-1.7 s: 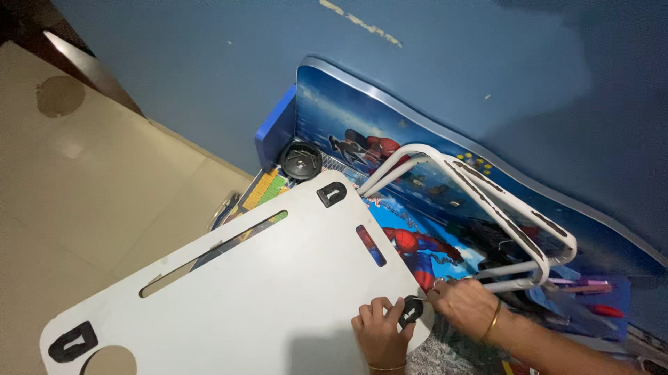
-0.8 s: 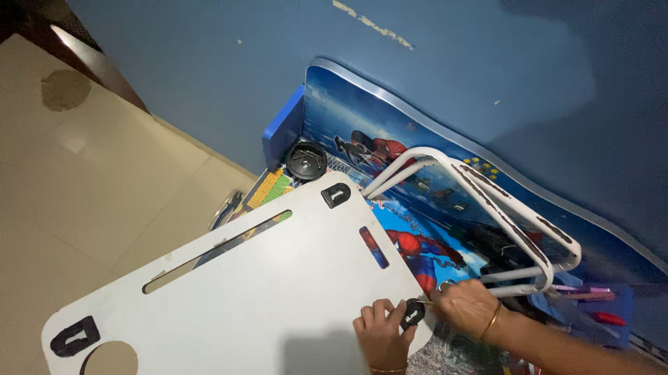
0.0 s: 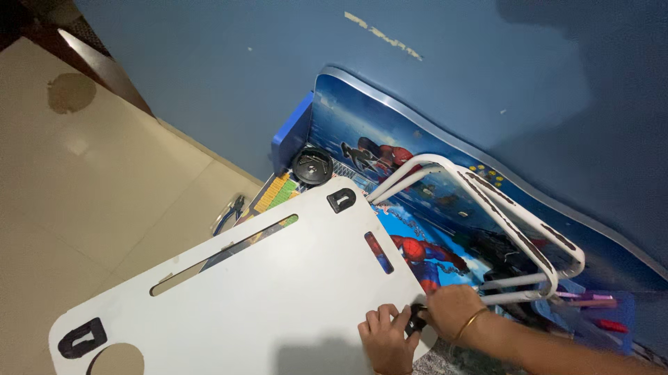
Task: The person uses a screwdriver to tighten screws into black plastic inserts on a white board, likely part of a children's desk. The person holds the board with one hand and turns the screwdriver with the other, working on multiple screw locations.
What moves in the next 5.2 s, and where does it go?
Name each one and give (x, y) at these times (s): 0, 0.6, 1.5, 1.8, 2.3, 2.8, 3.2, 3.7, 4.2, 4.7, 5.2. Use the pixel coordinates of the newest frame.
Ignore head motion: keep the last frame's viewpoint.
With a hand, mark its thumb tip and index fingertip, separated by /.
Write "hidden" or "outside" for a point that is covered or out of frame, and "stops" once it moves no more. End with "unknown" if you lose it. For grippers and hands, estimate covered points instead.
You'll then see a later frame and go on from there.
right hand: (428, 317)/(443, 311) (430, 310)/(425, 298) (447, 313)/(442, 303) (454, 316)/(447, 291) (454, 323)/(454, 298) (449, 320)/(443, 294) (440, 316)/(445, 304) (437, 303)/(447, 301) (443, 315)/(446, 310) (456, 316)/(448, 305) (441, 318)/(436, 307)

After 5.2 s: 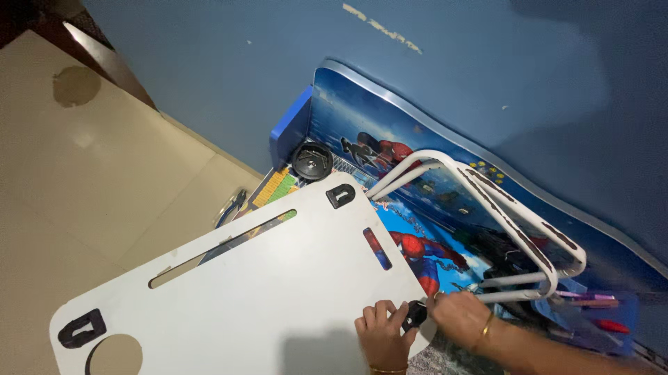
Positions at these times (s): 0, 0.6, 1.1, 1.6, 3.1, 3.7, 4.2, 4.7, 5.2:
left hand: (416, 336)/(406, 307) (418, 334)/(407, 305) (416, 335)/(406, 307) (415, 331)/(405, 304) (416, 337)/(406, 307) (417, 339)/(408, 308) (409, 336)/(412, 309) (424, 346)/(416, 310) (425, 347)/(416, 309)
right hand: (440, 315)/(435, 304) (462, 315)/(443, 294) (444, 314)/(446, 308) (447, 314)/(448, 307) (440, 316)/(446, 314) (437, 308)/(444, 308) (436, 301)/(442, 305) (437, 305)/(446, 309) (441, 306)/(449, 310)

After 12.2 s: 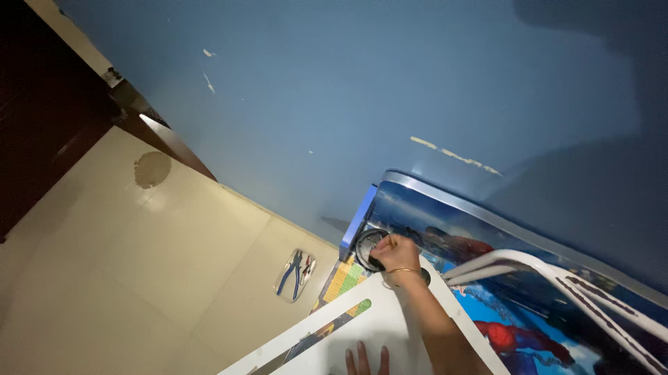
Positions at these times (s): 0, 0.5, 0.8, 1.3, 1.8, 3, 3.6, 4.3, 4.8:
yellow-handled screwdriver: hidden (508, 348) outside outside outside outside outside outside outside
left hand: (388, 366)/(382, 347) outside/(377, 350) outside/(392, 365) outside outside outside outside outside outside
right hand: (371, 250)/(377, 247) (476, 354)/(475, 346) outside outside outside outside outside outside outside

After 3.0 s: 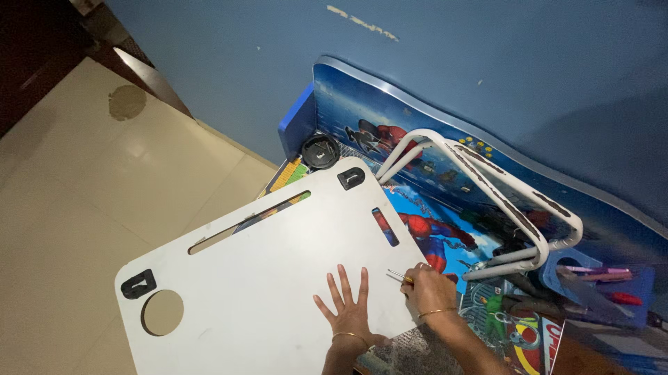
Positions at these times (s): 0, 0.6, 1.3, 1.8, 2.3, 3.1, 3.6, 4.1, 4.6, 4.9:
yellow-handled screwdriver: (404, 278) (402, 284) (418, 284) (412, 285) (411, 284) (454, 301) (441, 294) (437, 289) (435, 288) (433, 284)
left hand: (390, 350)/(361, 269) (391, 348)/(362, 268) (390, 351)/(361, 270) (390, 351)/(361, 270) (391, 350)/(362, 270) (382, 331)/(393, 283) (361, 333)/(391, 310) (359, 339)/(387, 310) (356, 342)/(383, 311) (361, 351)/(383, 311)
right hand: (401, 288)/(407, 285) (400, 286)/(406, 283) (412, 292)/(416, 284) (408, 291)/(410, 288) (407, 289)/(409, 287) (454, 308)/(456, 296) (435, 299)/(444, 290) (436, 295)/(441, 283) (435, 297)/(436, 284) (435, 289)/(432, 278)

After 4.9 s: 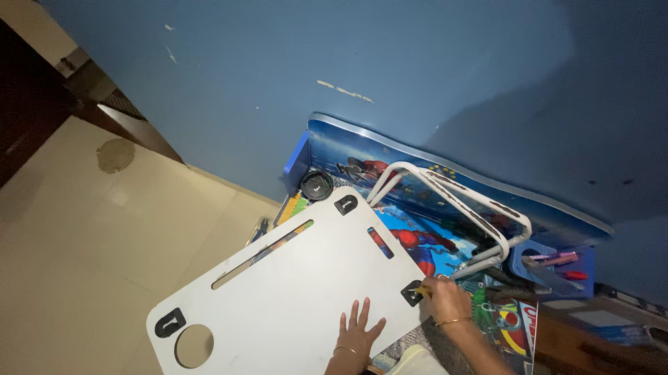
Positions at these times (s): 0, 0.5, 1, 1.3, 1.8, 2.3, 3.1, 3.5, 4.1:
yellow-handled screwdriver: (424, 291) (424, 291) (442, 299) (463, 319) (460, 310) (425, 282) (419, 285) stops
left hand: (371, 360)/(385, 321) (368, 359)/(383, 321) (403, 313)/(404, 292) (411, 299)/(411, 295) (412, 290)/(411, 290) (405, 295)/(405, 291) stops
right hand: (426, 295)/(422, 285) (425, 295)/(423, 285) (449, 304)/(447, 311) (466, 319)/(464, 327) (469, 316)/(463, 324) (424, 297)/(424, 275) (422, 304)/(417, 288) stops

